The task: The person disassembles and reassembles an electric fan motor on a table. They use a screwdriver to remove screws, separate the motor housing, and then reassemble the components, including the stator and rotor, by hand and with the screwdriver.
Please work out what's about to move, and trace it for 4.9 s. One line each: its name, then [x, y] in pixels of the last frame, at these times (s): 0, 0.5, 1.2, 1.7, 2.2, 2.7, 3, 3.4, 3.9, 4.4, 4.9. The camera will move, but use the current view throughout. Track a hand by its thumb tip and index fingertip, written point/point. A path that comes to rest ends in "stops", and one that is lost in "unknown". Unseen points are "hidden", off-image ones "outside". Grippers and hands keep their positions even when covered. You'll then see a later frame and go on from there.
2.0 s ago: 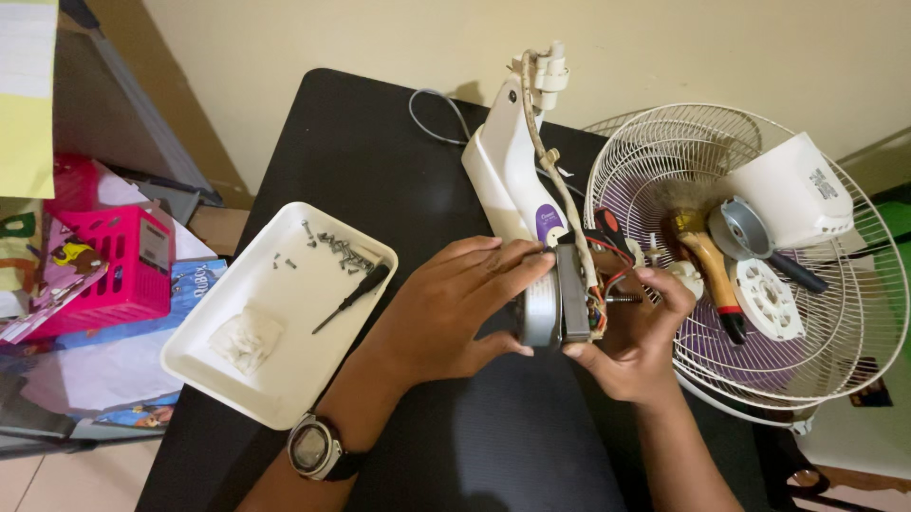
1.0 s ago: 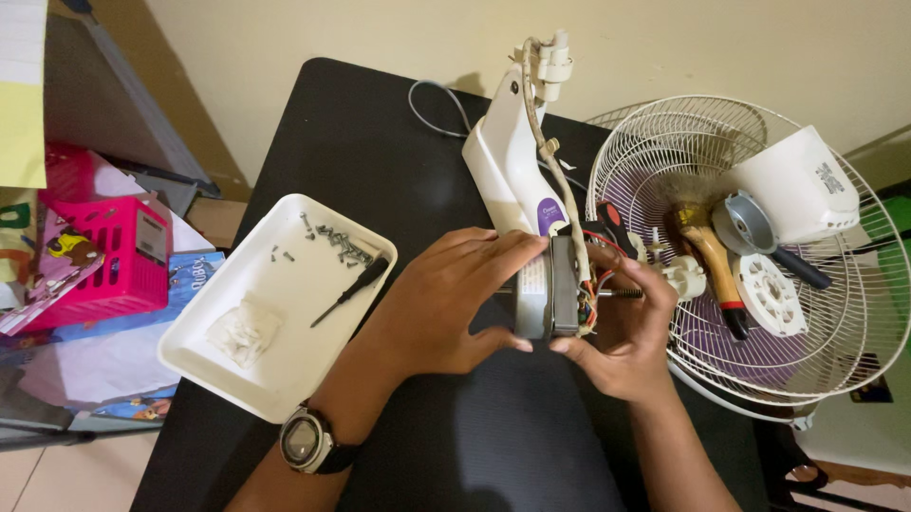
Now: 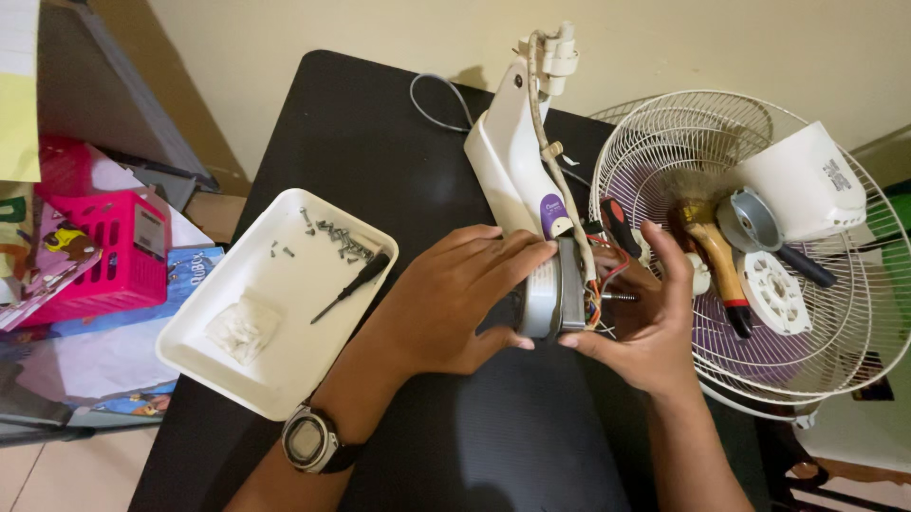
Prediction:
left hand: [534, 352]/[548, 243] [535, 347]/[536, 233] [534, 353]/[536, 231] [542, 351]/[544, 241] [542, 339]/[536, 237] [550, 349]/[536, 236] [552, 352]/[540, 234] [547, 352]/[546, 241] [550, 346]/[550, 238] [539, 334]/[538, 230] [544, 333]/[539, 229]
right hand: [564, 343]/[648, 223] [560, 325]/[634, 216] [560, 328]/[628, 208] [581, 311]/[622, 207] [602, 299]/[632, 215] [606, 292]/[629, 213] [602, 295]/[629, 214] [601, 300]/[629, 208] [597, 308]/[623, 213] [566, 302]/[613, 211] [564, 307]/[611, 207]

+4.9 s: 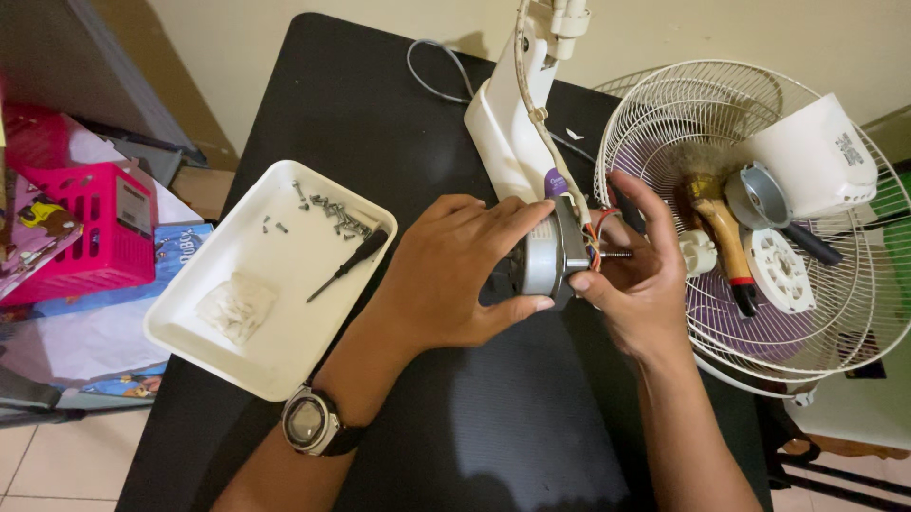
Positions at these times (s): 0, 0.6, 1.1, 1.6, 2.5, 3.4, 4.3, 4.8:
left hand: [549, 309]/[545, 197] [547, 306]/[543, 202] [531, 283]/[514, 195] [511, 274]/[517, 195] [474, 245]/[459, 222] [449, 244]/[439, 222] [443, 234]/[446, 211] [443, 233]/[446, 211]
right hand: [570, 282]/[620, 174] [566, 271]/[619, 178] [543, 300]/[580, 176] [520, 297]/[584, 178] [486, 293]/[538, 191] [519, 216]/[503, 198] [513, 225]/[511, 208] [514, 224]/[509, 206]

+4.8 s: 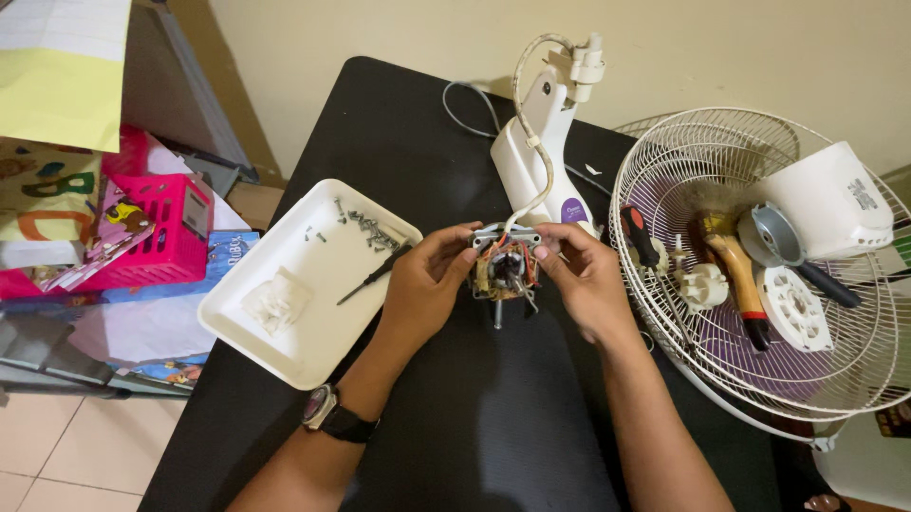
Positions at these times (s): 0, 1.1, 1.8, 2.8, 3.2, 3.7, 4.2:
left hand: [472, 254]/[475, 236] [480, 259]/[476, 227] [476, 256]/[475, 227] [490, 263]/[488, 228] [498, 261]/[495, 228] [511, 252]/[501, 224] [522, 252]/[514, 222]
right hand: [536, 251]/[532, 235] [544, 250]/[537, 236] [543, 247]/[536, 232] [549, 248]/[538, 234] [555, 252]/[542, 234] [564, 247]/[535, 238] [555, 255]/[530, 244]

